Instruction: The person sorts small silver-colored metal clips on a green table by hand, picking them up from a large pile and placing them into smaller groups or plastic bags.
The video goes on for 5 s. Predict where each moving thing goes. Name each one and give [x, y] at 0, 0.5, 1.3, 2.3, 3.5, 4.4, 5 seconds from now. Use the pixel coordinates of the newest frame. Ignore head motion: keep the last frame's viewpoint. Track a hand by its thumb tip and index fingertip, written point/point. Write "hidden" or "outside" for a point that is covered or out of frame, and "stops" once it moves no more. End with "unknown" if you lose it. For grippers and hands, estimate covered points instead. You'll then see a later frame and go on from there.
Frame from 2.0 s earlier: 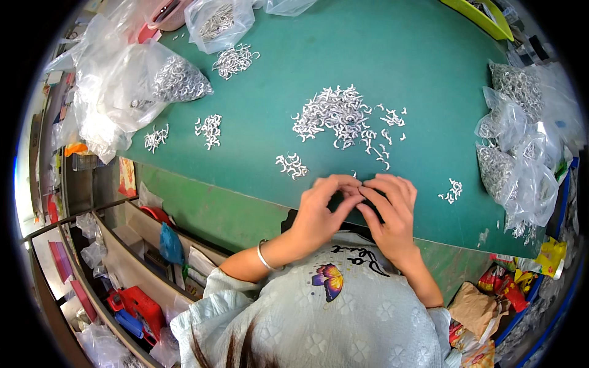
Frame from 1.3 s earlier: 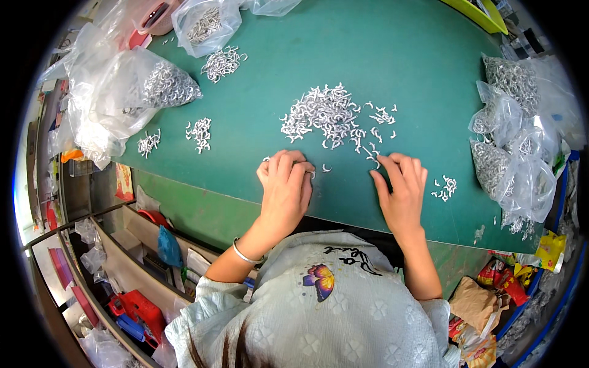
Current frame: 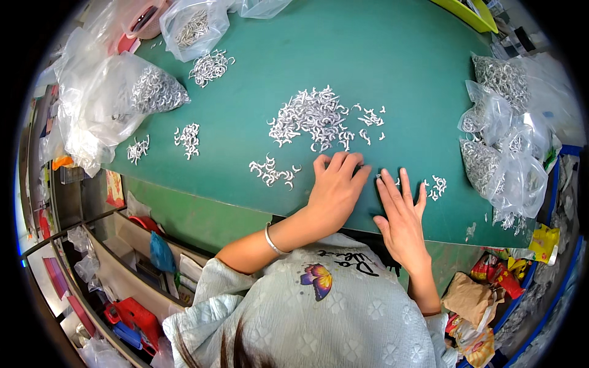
left hand: [356, 187]/[367, 168] [371, 186]/[384, 171] [317, 195]/[328, 184] [293, 183]/[293, 177] [328, 199]/[333, 193] [344, 209]/[355, 200] [332, 201]/[342, 190]
right hand: [377, 217]/[385, 179] [389, 215]/[396, 184] [404, 201]/[414, 173] [396, 174]/[405, 141] [373, 209]/[380, 171] [377, 223]/[382, 187] [369, 227]/[375, 190]

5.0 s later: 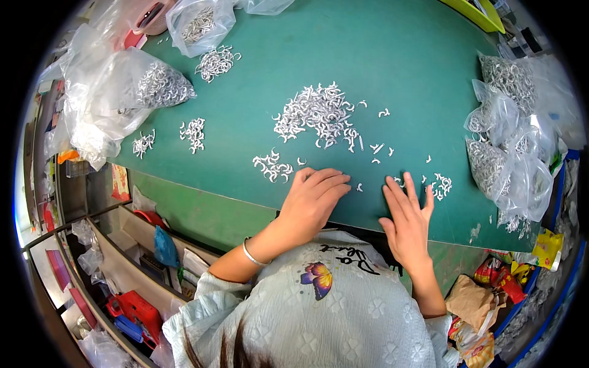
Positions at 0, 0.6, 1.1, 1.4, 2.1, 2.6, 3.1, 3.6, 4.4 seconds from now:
small silver clip: hidden hidden hidden hidden hidden [432, 193] [478, 210] hidden hidden
left hand: [336, 197]/[347, 186] [332, 199]/[341, 191] [325, 203]/[337, 193] [319, 198]/[327, 190] [315, 196]/[321, 188] [313, 191]/[319, 186] [319, 190]/[326, 184] stops
right hand: [373, 225]/[379, 187] [396, 209]/[413, 178] [405, 216]/[417, 190] [401, 216]/[420, 185] [431, 178]/[434, 172] [438, 201]/[439, 193] [478, 215]/[482, 210] [448, 47]/[442, 39] [388, 184]/[396, 141]

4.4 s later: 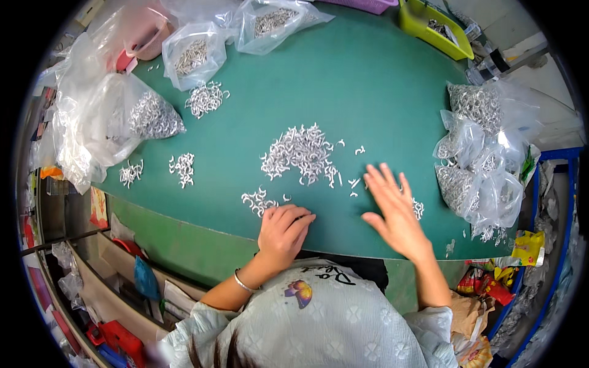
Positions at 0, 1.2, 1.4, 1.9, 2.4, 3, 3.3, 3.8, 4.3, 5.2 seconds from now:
straight silver metal pin: [355, 183] [355, 183] [355, 183] [355, 183] [336, 223] [315, 261] [306, 276] hidden hidden hidden
small silver clip: hidden hidden hidden hidden hidden hidden hidden hidden [276, 190] [316, 205]
left hand: [305, 224]/[312, 216] [304, 222]/[311, 216] [304, 223]/[311, 217] [319, 228]/[328, 220] [328, 228]/[338, 218] [325, 244]/[338, 245] [325, 259]/[338, 259] [294, 213]/[293, 206] [277, 195]/[274, 187] [306, 209]/[320, 198]
right hand: [366, 214]/[371, 175] [371, 223]/[389, 191] [346, 236]/[360, 198] [353, 222]/[355, 190] [348, 240]/[346, 216] [338, 268]/[328, 262] [322, 203]/[329, 168] [330, 221]/[324, 194] [304, 198]/[302, 190] [495, 196]/[494, 187]

